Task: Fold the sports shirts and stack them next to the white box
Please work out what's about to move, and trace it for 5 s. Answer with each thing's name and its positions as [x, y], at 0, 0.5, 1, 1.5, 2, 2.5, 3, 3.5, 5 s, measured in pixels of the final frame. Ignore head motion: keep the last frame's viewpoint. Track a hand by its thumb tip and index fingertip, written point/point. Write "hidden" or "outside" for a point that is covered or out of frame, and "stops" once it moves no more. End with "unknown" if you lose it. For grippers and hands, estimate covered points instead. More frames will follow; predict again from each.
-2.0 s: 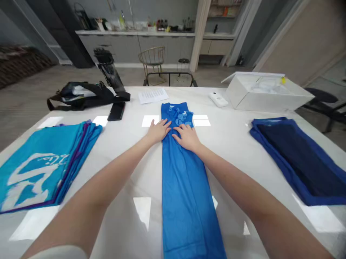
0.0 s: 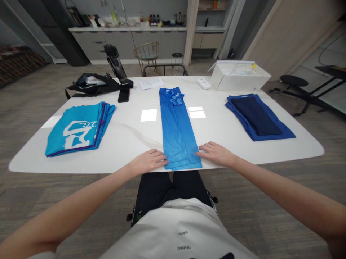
blue gradient sports shirt: [178, 129] [178, 130] [177, 127] [176, 120] [175, 119] [175, 118] [173, 106] [174, 106] [173, 103]
left hand: [160, 162]/[169, 163] [165, 168]/[171, 169] [168, 154]/[170, 156] [171, 125]/[165, 128] [167, 126]/[163, 128] [165, 120]/[163, 122] [163, 87]/[166, 87] [163, 88]/[162, 87] [172, 96]/[172, 92]
right hand: [204, 154]/[196, 154] [201, 163]/[198, 163] [199, 151]/[194, 152] [184, 126]/[189, 128] [186, 124]/[190, 127] [186, 117]/[189, 119] [183, 86]/[186, 90] [179, 87]/[179, 89] [172, 94]/[173, 92]

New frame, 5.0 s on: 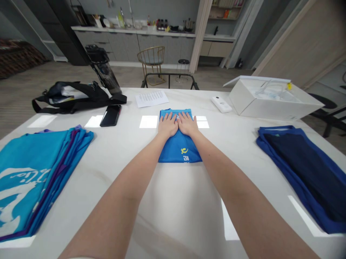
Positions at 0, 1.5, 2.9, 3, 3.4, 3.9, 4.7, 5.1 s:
blue gradient sports shirt: [180, 138] [180, 138] [178, 152] [180, 151] [179, 155] [184, 205] [184, 194] [184, 194]
left hand: [177, 122]/[178, 115] [178, 153]/[178, 142] [153, 179]/[157, 177] [153, 180]/[157, 178] [152, 186]/[155, 184] outside [162, 147]/[160, 148] [174, 158]/[176, 147]
right hand: [178, 119]/[178, 114] [179, 150]/[181, 139] [209, 177]/[204, 171] [207, 176]/[203, 169] [205, 182]/[201, 178] outside [198, 148]/[199, 149] [185, 152]/[184, 143]

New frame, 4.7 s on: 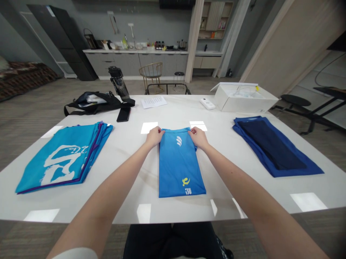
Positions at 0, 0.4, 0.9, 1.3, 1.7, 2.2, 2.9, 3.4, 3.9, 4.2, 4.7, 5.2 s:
blue gradient sports shirt: [180, 162] [180, 161] [179, 161] [179, 162] [179, 161] [187, 156] outside outside [281, 144] [269, 142] [266, 139] [266, 139]
left hand: [163, 131]/[162, 132] [172, 137]/[173, 131] [163, 133]/[161, 129] [164, 136]/[162, 133] [164, 133]/[164, 129] [174, 118]/[174, 118] outside [311, 148]/[305, 149] [260, 119]/[258, 120] [249, 118]/[247, 117] [270, 140]/[267, 132] [286, 172]/[287, 162]
right hand: [189, 131]/[190, 132] [180, 133]/[179, 128] [186, 132]/[189, 129] [183, 133]/[189, 134] [185, 133]/[185, 130] [206, 125]/[208, 128] outside outside [285, 116]/[288, 113] [271, 119]/[274, 115] [271, 133]/[268, 129] [290, 164]/[287, 155]

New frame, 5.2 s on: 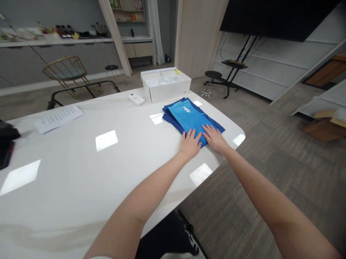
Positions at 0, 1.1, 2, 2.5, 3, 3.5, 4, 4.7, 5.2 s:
turquoise sports shirt with white print: outside outside outside outside [61, 207] [87, 193] [95, 180] [81, 200] [90, 186]
left hand: [201, 143]/[201, 134] outside outside [39, 202]/[52, 198] [124, 177]/[130, 175] [89, 187]/[89, 185] [91, 166]/[96, 167] [41, 218]/[35, 219] [4, 210]/[15, 208]
right hand: [204, 134]/[202, 127] outside outside [44, 190]/[53, 190] [145, 162]/[147, 162] [100, 171]/[106, 166] [120, 158]/[124, 158] [108, 173]/[109, 170] [97, 157]/[101, 155]

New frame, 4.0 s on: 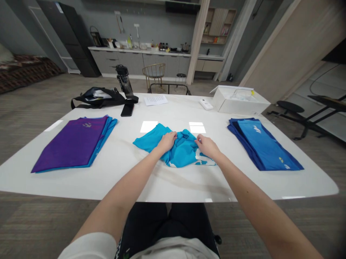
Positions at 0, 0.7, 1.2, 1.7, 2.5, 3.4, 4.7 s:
turquoise sports shirt with white print: [176, 147] [174, 153] [172, 148] [172, 144] [171, 142] [175, 126] [171, 143]
left hand: [176, 137]/[176, 139] [154, 150]/[149, 149] [139, 137]/[139, 139] [138, 125]/[134, 123] [151, 116]/[149, 116] [176, 130]/[175, 131] [158, 174]/[160, 175]
right hand: [195, 141]/[196, 143] [190, 146]/[188, 145] [178, 133]/[179, 134] [204, 129]/[205, 130] [189, 121]/[192, 123] [184, 129]/[187, 131] [189, 162]/[193, 162]

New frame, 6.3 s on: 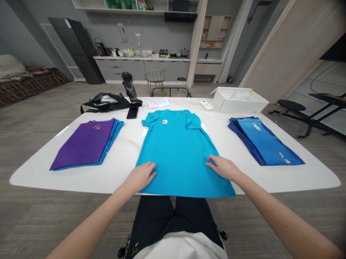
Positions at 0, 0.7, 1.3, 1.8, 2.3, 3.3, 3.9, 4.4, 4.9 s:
turquoise sports shirt with white print: [177, 151] [181, 159] [179, 156] [182, 156] [181, 154] stops
left hand: [155, 173]/[155, 172] [152, 123]/[151, 122] [138, 113]/[136, 113] [148, 114]/[147, 112] [161, 112]/[159, 111] [171, 109]/[170, 107] [158, 114]/[154, 111] [174, 110]/[170, 108] [176, 115]/[173, 110]
right hand: [207, 162]/[209, 162] [191, 121]/[194, 125] [195, 115]/[197, 116] [220, 119]/[222, 119] [193, 111]/[194, 110] [184, 109]/[185, 108] [197, 114]/[202, 111] [181, 111]/[184, 108] [180, 114]/[182, 110]

